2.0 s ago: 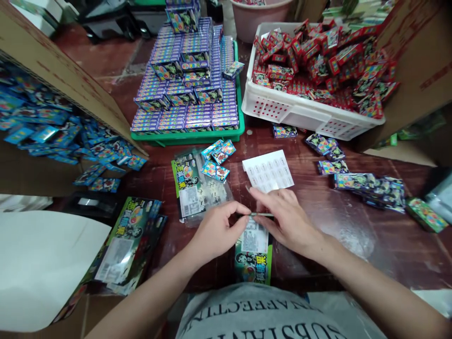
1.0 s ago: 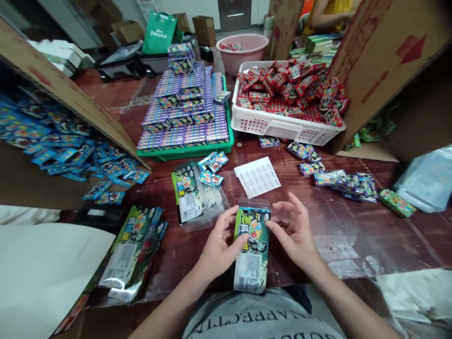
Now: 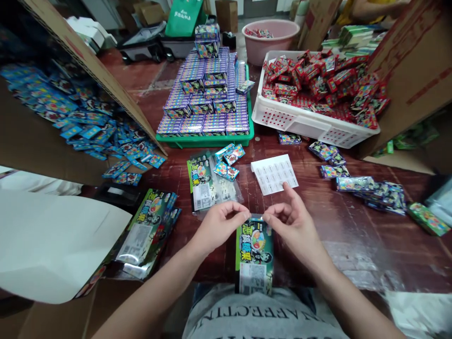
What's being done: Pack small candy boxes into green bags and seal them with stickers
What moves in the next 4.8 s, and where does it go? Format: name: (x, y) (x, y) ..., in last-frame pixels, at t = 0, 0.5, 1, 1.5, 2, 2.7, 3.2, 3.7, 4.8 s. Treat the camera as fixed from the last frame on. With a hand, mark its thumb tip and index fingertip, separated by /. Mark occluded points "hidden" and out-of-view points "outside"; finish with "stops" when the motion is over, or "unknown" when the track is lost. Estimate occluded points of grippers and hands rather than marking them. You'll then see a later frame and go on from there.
green printed candy bag: (254, 254) (255, 255) (243, 260) hidden hidden hidden hidden hidden hidden
green printed candy bag: (141, 231) (141, 231) (141, 231) (127, 244) (245, 236) (267, 244) (271, 233) (256, 218) (256, 218)
bunch of purple candy boxes: (207, 41) (207, 41) (207, 41) (207, 41) (207, 41) (207, 41) (207, 41) (207, 41) (208, 16)
left hand: (250, 215)/(250, 218) (252, 225)/(252, 221) (235, 237)/(237, 221) (121, 203)/(117, 191) (255, 221)/(258, 217) (287, 252)/(281, 235) (273, 229)/(267, 221) (215, 81)/(218, 65) (226, 25)/(209, 2)
right hand: (268, 217)/(284, 184) (268, 226)/(264, 224) (248, 222)/(243, 220) (212, 221)/(200, 212) (257, 235)/(253, 202) (310, 229)/(302, 231) (280, 227)/(276, 229) (251, 154)/(249, 151) (290, 130)/(284, 123)

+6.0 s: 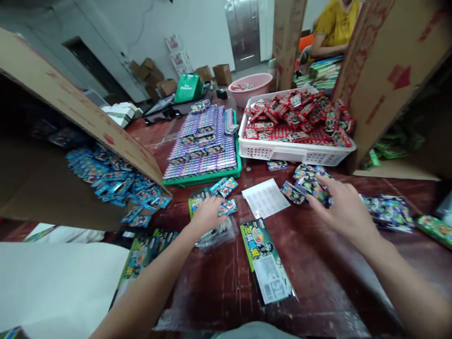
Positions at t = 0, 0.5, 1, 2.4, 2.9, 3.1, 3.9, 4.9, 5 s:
green printed candy bag: (265, 261) (265, 261) (265, 261) (279, 255) (279, 257) (282, 247) hidden (292, 251) (292, 251)
blue candy box: (227, 208) (317, 251) (316, 254) (326, 268) hidden hidden hidden hidden hidden
purple candy box: hidden (350, 258) (338, 262) hidden hidden hidden hidden hidden hidden
red candy box: hidden hidden hidden hidden hidden hidden hidden (329, 207) (353, 249)
green candy box: hidden hidden hidden hidden hidden hidden hidden (412, 239) (442, 254)
left hand: (225, 216)/(225, 202) (335, 280)/(317, 221) (313, 267)/(323, 226) (293, 283)/(299, 240) (291, 278)/(292, 237) (289, 258)/(294, 231) (332, 111)/(342, 111) (320, 225)/(335, 223) (346, 269)/(367, 269)
right hand: (311, 197)/(317, 178) (372, 276)/(374, 238) (348, 281)/(334, 232) (341, 296)/(329, 251) (320, 289)/(315, 254) (322, 274)/(318, 247) unknown

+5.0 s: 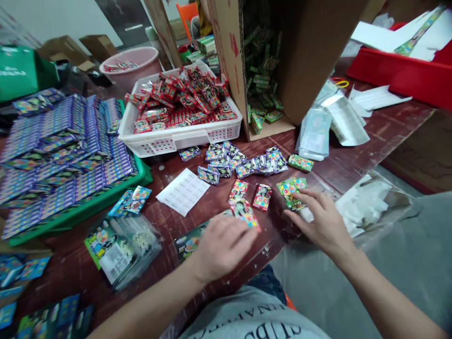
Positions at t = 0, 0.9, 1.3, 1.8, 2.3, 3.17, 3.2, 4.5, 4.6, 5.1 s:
green printed candy bag: (200, 239) (200, 239) (200, 239) (210, 249) (191, 270) (190, 266) (190, 265) (174, 271) (166, 275) (158, 272)
red candy box: (246, 215) (268, 248) (275, 249) (266, 251) (248, 271) (223, 241) (223, 240) hidden hidden hidden
green candy box: (290, 194) (288, 229) (280, 225) hidden hidden hidden hidden (203, 226) (202, 234) (179, 238)
green candy box: (299, 185) (300, 194) stops
left hand: (245, 234)/(254, 227) (272, 259)/(267, 227) (284, 259)/(266, 219) (222, 263)/(221, 226) (207, 282)/(204, 244) (207, 279)/(199, 240) (207, 278)/(199, 240) (196, 269)/(179, 242) (192, 270)/(174, 244) (188, 266)/(157, 245)
right hand: (289, 212)/(292, 196) (292, 245)/(281, 214) (279, 232)/(296, 224) (280, 270)/(256, 232) (263, 287)/(237, 270) (229, 268)/(221, 230) (229, 267)/(221, 232) (213, 242)/(191, 215) (213, 247)/(188, 223) (194, 239)/(162, 232)

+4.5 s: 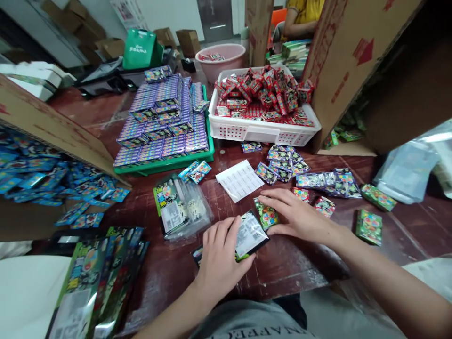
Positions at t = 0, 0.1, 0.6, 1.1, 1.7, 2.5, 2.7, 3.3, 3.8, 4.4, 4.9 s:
green printed candy bag: (234, 242) (227, 242) (226, 236) (242, 253) (234, 264) (236, 262) (234, 260) (233, 259) (231, 247) stops
white sticker sheet: (239, 180) (239, 180) (239, 180) (239, 180) (239, 180) (239, 180) (239, 180) (239, 180) (237, 183) (228, 182) (225, 183)
green candy box: (266, 214) (263, 221) (249, 215) hidden hidden hidden hidden hidden hidden hidden hidden
left hand: (244, 250)/(239, 219) (241, 249)/(234, 219) (238, 243)/(223, 212) (244, 225)/(236, 207) (221, 231)/(218, 226) (224, 226)/(225, 225) (224, 229)/(222, 224) (219, 217)/(221, 222) (224, 208)/(222, 202) (218, 171)/(216, 170) (209, 169)/(211, 174)
right hand: (271, 233)/(259, 200) (269, 237)/(254, 205) (259, 222)/(237, 204) (244, 211)/(237, 207) (242, 229)/(241, 224) (240, 221)/(240, 224) (240, 224)/(236, 223) (238, 223)/(232, 219) (237, 174)/(227, 163) (233, 167)/(236, 165) (235, 165)/(234, 165)

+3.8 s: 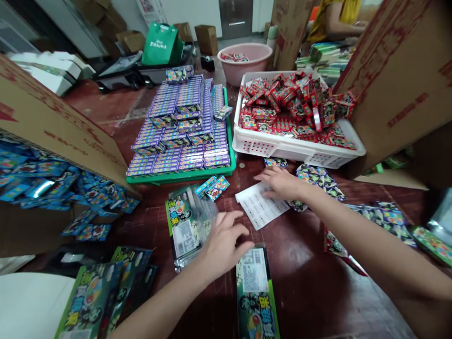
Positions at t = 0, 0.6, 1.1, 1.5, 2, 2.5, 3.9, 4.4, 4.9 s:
green printed candy bag: (255, 293) (255, 293) (255, 293) (255, 293) (255, 293) (255, 293) (261, 306) (264, 307) (236, 245)
white sticker sheet: (262, 204) (257, 208) (252, 208) (252, 206) (251, 207) (255, 208) (252, 214) stops
left hand: (250, 239)/(249, 231) (248, 196)/(243, 190) (236, 190)/(237, 195) (235, 190)/(234, 194) (235, 190)/(235, 194) (240, 189)/(241, 193) (252, 265)/(254, 264) (257, 279)/(252, 259) (209, 268)/(191, 246)
right hand: (263, 195)/(253, 180) (267, 193)/(268, 189) (270, 191)/(264, 188) (268, 191)/(272, 196) (276, 180)/(273, 181) (266, 188)/(261, 174) (262, 265)/(258, 216) (265, 269)/(255, 240) (302, 285)/(323, 250)

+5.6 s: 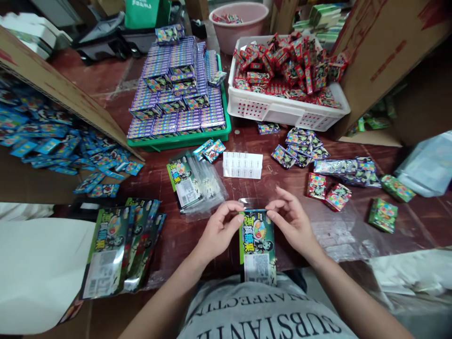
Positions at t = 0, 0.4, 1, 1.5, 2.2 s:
green printed candy bag: (258, 247) (261, 246) (267, 246) (267, 251) (261, 256)
left hand: (245, 220)/(245, 213) (251, 211)/(252, 211) (264, 215)/(265, 209) (265, 218)/(265, 212) (255, 246)/(250, 213)
right hand: (271, 213)/(278, 190) (275, 213)/(285, 182) (285, 207)/(294, 174) (281, 219)/(283, 220) (268, 223)/(261, 212)

